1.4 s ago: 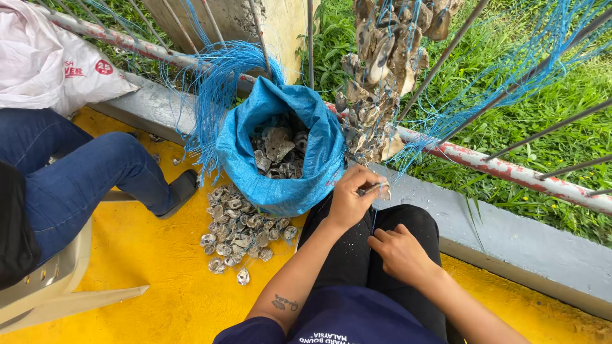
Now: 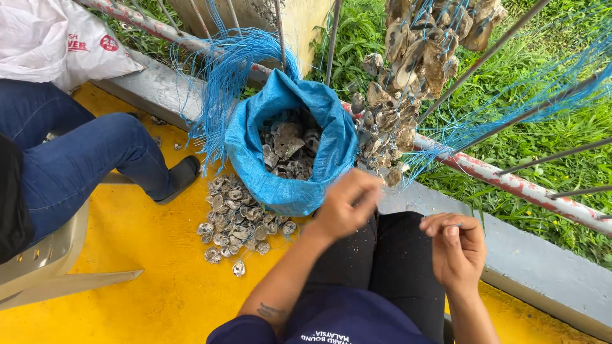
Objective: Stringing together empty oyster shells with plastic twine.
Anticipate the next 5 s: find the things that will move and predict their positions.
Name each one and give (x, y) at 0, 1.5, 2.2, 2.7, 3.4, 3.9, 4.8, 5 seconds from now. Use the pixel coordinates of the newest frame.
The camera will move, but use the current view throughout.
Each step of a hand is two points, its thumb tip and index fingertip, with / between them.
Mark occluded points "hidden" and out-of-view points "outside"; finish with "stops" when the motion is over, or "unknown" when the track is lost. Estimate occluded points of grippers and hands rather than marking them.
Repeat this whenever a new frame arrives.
small tan oyster shell: (395, 175) (402, 174) (402, 174) (400, 178) (397, 171) (390, 167) (370, 161) (377, 162)
round white-grey oyster shell: hidden (303, 127) (263, 135) stops
cream and brown oyster shell: hidden hidden hidden hidden (308, 106) (291, 98) (303, 103) (306, 104)
blue plastic twine strand: (413, 205) (420, 212) (419, 214) (420, 216) (419, 205) (414, 193) (374, 132) (376, 130)
left hand: (380, 191)/(380, 186) (282, 124)/(281, 126) (301, 172)/(308, 164) (305, 173)/(306, 160) (298, 116)/(292, 108) (278, 104)/(272, 98) (286, 94)/(293, 91) (299, 98)/(301, 85)
right hand: (450, 229)/(446, 226) (432, 226)/(431, 224) (429, 227)/(427, 226) (431, 229)/(427, 229) (433, 215)/(429, 211) (421, 204)/(418, 199) (379, 137)/(376, 138) (383, 134)/(381, 135)

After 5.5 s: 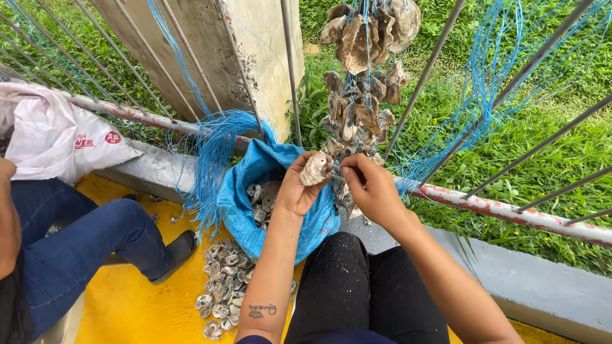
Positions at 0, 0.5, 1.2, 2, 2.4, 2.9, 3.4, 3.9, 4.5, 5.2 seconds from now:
cream and brown oyster shell: (315, 169) (336, 180) (348, 187) (377, 231) (382, 233) (390, 236) (406, 204) (412, 212) (410, 205) (408, 199)
blue plastic twine strand: (338, 174) (349, 174) (350, 180) (377, 214) (400, 231) (398, 212) (409, 189) (410, 190) (414, 185) (410, 182)
left hand: (312, 159)/(317, 154) (336, 172)/(335, 165) (350, 184)/(345, 180) (383, 231)/(399, 210) (400, 231)/(413, 224) (399, 208)/(393, 205) (408, 188)/(408, 190) (414, 202)/(408, 193) (415, 195)/(417, 189) (408, 193)/(411, 188)
right hand: (345, 170)/(345, 166) (355, 176)/(355, 171) (351, 200)/(355, 179) (381, 241)/(381, 235) (376, 264)/(375, 257) (398, 239)/(394, 234) (413, 202)/(415, 193) (419, 192)/(421, 186) (422, 187)/(417, 184) (416, 187)/(412, 180)

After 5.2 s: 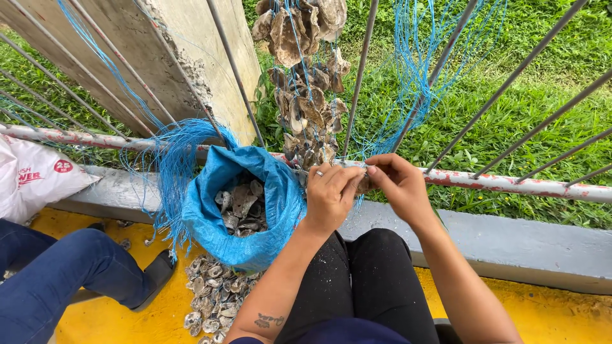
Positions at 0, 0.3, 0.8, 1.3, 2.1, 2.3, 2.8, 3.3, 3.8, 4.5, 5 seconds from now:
cream and brown oyster shell: (364, 183) (350, 187) (343, 201) (359, 191) (354, 191) (356, 187) (362, 188) (361, 191) (361, 190) (355, 191) (356, 195)
blue plastic twine strand: (363, 166) (359, 172) (355, 179) (352, 175) (359, 175) (359, 175) (363, 176) (359, 174) (362, 173) (356, 176) (361, 179)
left hand: (362, 177)/(362, 172) (358, 176)/(355, 170) (351, 182)/(353, 181) (345, 172)/(348, 167) (353, 179)/(350, 173) (355, 178)/(353, 174) (356, 182)/(359, 170) (353, 182)/(353, 178) (353, 183)/(357, 172) (351, 175)/(351, 180) (358, 183)/(355, 176)
right hand: (371, 171)/(368, 164) (363, 180)/(363, 170) (361, 185)/(362, 179) (366, 185)/(365, 180) (367, 180)/(368, 176) (367, 180)/(369, 176) (370, 182)/(371, 178) (372, 183)/(365, 173) (370, 181)/(367, 173) (364, 185)/(363, 177) (370, 180)/(372, 176)

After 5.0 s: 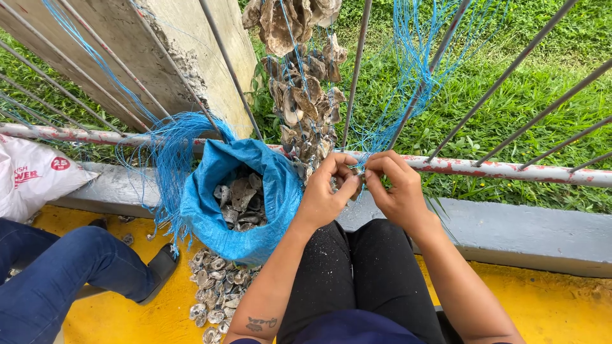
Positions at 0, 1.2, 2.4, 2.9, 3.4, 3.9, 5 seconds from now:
cream and brown oyster shell: (354, 187) (359, 186) (361, 193) (361, 194) (356, 196) (367, 187) (368, 198)
blue plastic twine strand: (360, 171) (355, 174) (358, 175) (361, 174) (355, 177) (354, 173) (365, 187)
left hand: (356, 175)/(353, 168) (348, 184)/(346, 180) (355, 183)/(352, 172) (356, 185)/(357, 167) (349, 184)/(348, 173) (345, 181)/(342, 180) (370, 192)/(363, 181)
right hand: (368, 172)/(370, 167) (371, 169)/(373, 168) (371, 175)/(375, 173) (371, 175)/(374, 174) (369, 179)/(373, 179) (377, 173)/(379, 173) (380, 179)/(382, 176)

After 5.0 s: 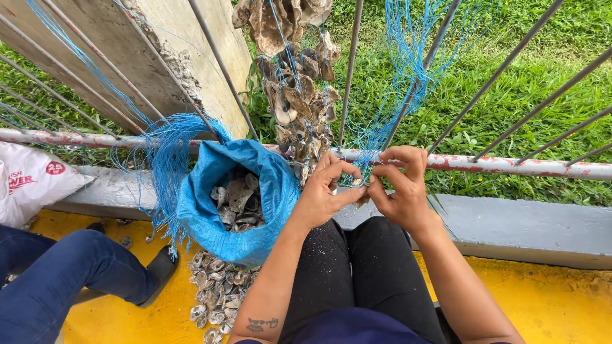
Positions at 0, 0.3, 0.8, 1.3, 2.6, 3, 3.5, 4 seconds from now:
cream and brown oyster shell: (362, 196) (362, 202) (359, 198) (357, 185) (341, 200) (341, 199) (343, 199) (342, 192)
blue plastic twine strand: (360, 185) (358, 187) (350, 183) (347, 174) stops
left hand: (364, 190)/(357, 180) (360, 197)/(355, 187) (354, 193)/(349, 183) (338, 174)/(332, 176) (345, 183)/(345, 184) (342, 180)/(343, 183) (344, 181)/(343, 182) (342, 179)/(341, 176)
right hand: (374, 178)/(376, 174) (371, 184)/(371, 179) (366, 183)/(369, 177) (365, 180)/(369, 177) (356, 180)/(352, 171) (352, 187)/(348, 175) (354, 183)/(350, 174) (352, 176)/(352, 170)

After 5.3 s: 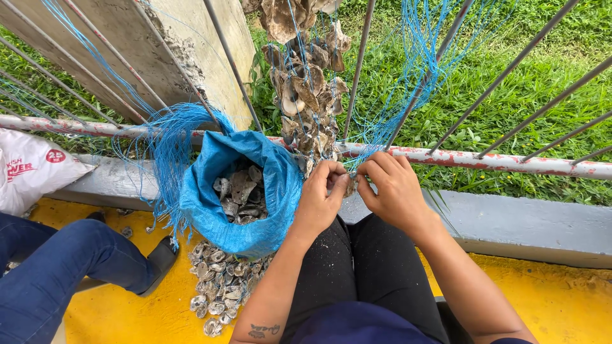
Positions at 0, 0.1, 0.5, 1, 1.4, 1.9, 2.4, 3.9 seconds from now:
cream and brown oyster shell: (349, 186) (350, 186) (354, 192) (351, 189) (337, 199) hidden hidden hidden
blue plastic twine strand: (352, 174) (351, 173) (354, 179) (354, 184) (339, 188) (339, 188) (341, 197) hidden
left hand: (347, 177)/(344, 173) (345, 177)/(339, 178) (347, 185)/(340, 187) (346, 198)/(339, 202) (347, 193)/(341, 187) (343, 187)/(336, 181) (352, 200)/(342, 198) outside
right hand: (359, 177)/(361, 174) (361, 177)/(365, 173) (366, 176)/(369, 172) (364, 180)/(367, 177) (346, 209)/(340, 202) (338, 218)/(332, 207) (337, 235)/(337, 236) (359, 242)/(363, 231)

